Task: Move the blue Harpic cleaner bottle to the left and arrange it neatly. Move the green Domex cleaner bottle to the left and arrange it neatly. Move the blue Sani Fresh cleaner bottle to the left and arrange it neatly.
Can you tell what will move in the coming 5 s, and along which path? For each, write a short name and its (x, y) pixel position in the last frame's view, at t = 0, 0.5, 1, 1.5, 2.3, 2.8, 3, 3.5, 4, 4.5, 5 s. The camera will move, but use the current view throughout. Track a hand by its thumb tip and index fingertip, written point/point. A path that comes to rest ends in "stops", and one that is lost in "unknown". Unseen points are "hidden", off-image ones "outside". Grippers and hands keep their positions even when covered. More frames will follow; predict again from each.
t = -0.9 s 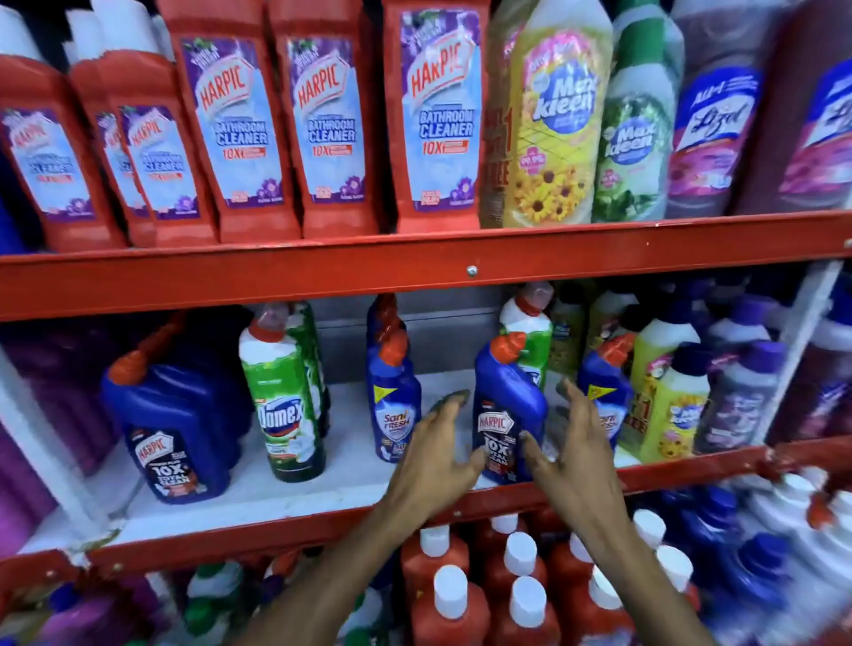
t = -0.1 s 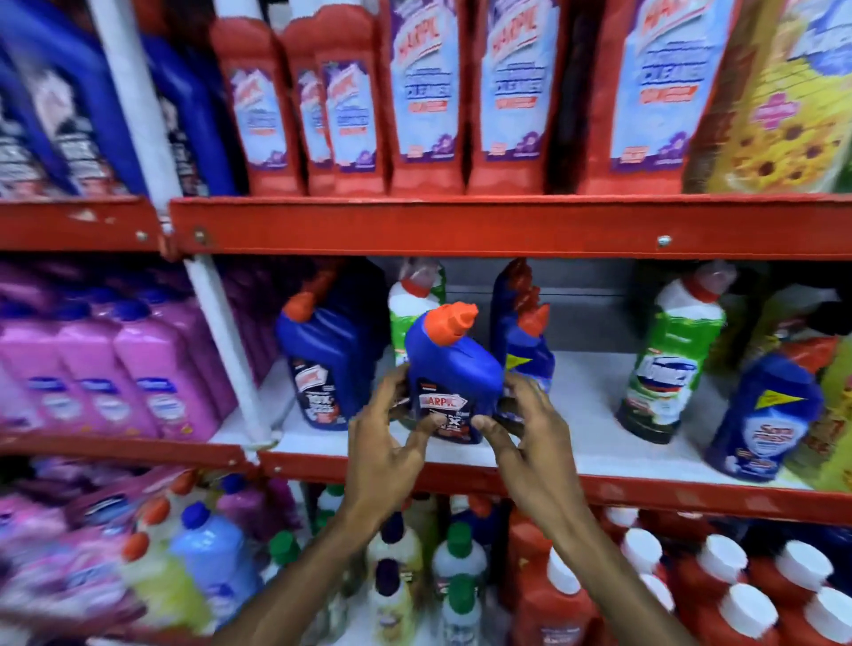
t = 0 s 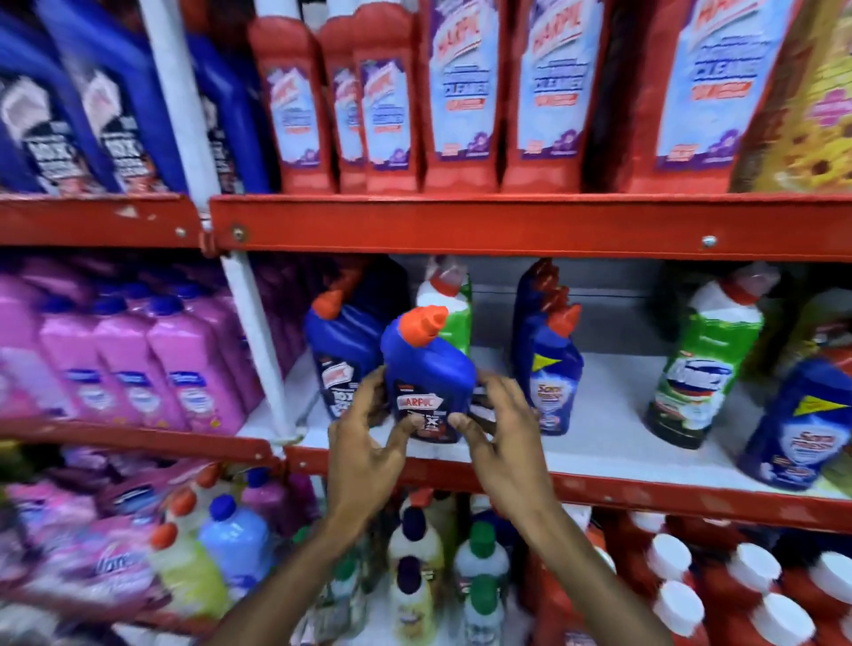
blue Harpic cleaner bottle: (427, 380) (334, 388) (326, 387) stops
green Domex cleaner bottle: (706, 360) (706, 360) (706, 360) (706, 360) (682, 370) (469, 367) (437, 371) stops
blue Sani Fresh cleaner bottle: (805, 422) (805, 422) (805, 422) (805, 422) (805, 422) (805, 422) (805, 422) (805, 422) (805, 422) (788, 417) (581, 394)
left hand: (414, 418)/(395, 365) (322, 423)/(312, 379) (424, 424)/(404, 354) (627, 451)/(638, 381) (653, 411)/(648, 375) (455, 409)/(447, 375) (429, 411)/(426, 388) (466, 428)/(446, 369) (684, 467)/(691, 395) (761, 445)/(758, 408) (567, 425)/(571, 397)
right hand: (454, 415)/(460, 375) (352, 411)/(364, 382) (473, 424)/(487, 362) (665, 441)/(715, 381) (702, 419)/(720, 374) (489, 410)/(495, 357) (460, 415)/(455, 375) (535, 442)/(542, 385) (741, 470)/(791, 411) (808, 461)/(811, 430) (599, 433)/(604, 398)

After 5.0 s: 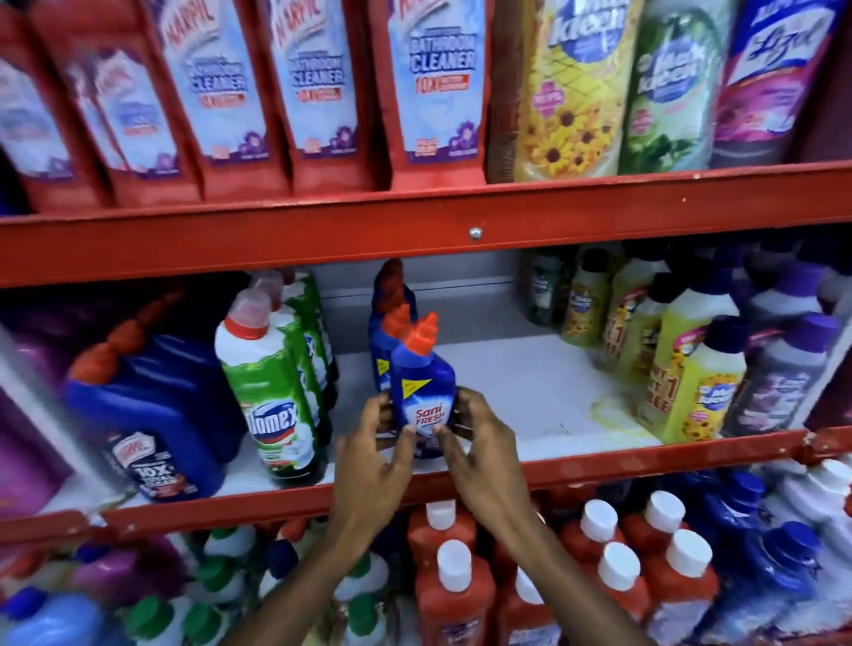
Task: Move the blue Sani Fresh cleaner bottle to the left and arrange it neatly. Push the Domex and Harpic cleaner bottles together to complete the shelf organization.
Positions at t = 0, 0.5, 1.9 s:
blue Sani Fresh cleaner bottle: (423, 392) (405, 402) (385, 407)
left hand: (410, 426)/(408, 398) (388, 426)/(369, 391) (236, 402)/(282, 390)
right hand: (441, 427)/(442, 392) (425, 417)/(433, 386) (289, 400)/(279, 418)

